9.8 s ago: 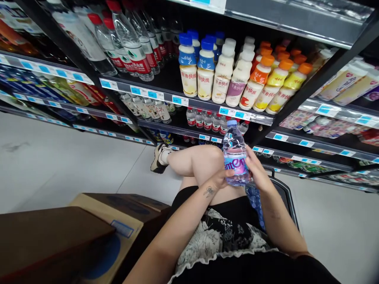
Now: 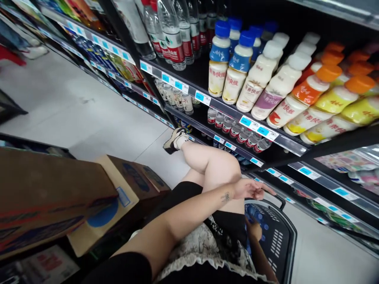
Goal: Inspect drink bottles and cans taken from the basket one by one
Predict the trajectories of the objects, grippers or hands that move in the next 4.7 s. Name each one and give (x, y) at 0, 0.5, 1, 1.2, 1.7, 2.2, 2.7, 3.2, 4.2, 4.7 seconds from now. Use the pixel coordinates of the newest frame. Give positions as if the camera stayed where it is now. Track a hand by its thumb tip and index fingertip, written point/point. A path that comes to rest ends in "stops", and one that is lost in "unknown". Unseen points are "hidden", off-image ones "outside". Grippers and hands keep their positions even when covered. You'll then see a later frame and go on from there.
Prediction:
clear water bottle with blue cap and label: hidden hidden (259, 242) (254, 252) outside outside outside outside outside outside
right hand: (247, 217)/(248, 219) (246, 234)/(245, 234) (264, 242)/(268, 238) (263, 258)/(266, 254) outside/(229, 270) outside/(203, 249) outside outside/(178, 277) outside/(194, 237) outside/(191, 241)

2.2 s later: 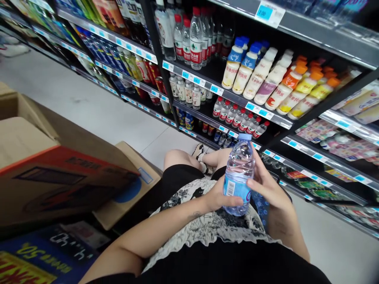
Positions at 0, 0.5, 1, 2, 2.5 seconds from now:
clear water bottle with blue cap and label: (239, 176) (247, 177) (243, 175) (233, 174) (223, 171)
left hand: (245, 203)/(249, 176) (247, 206)/(238, 171) (246, 202)/(236, 174) (226, 184)/(242, 174) (207, 167)/(239, 180)
right hand: (246, 179)/(249, 145) (242, 202)/(245, 154) (236, 190)/(239, 156) (259, 176)/(239, 148) (248, 183)/(239, 147)

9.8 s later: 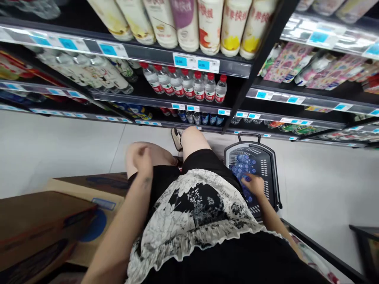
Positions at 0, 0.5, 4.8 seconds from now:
clear water bottle with blue cap and label: (242, 174) (180, 149) (157, 153)
left hand: (152, 148)/(149, 145) (161, 155)/(172, 149) unknown
right hand: (242, 177)/(244, 175) (198, 139)/(199, 134) (144, 154)/(159, 135)

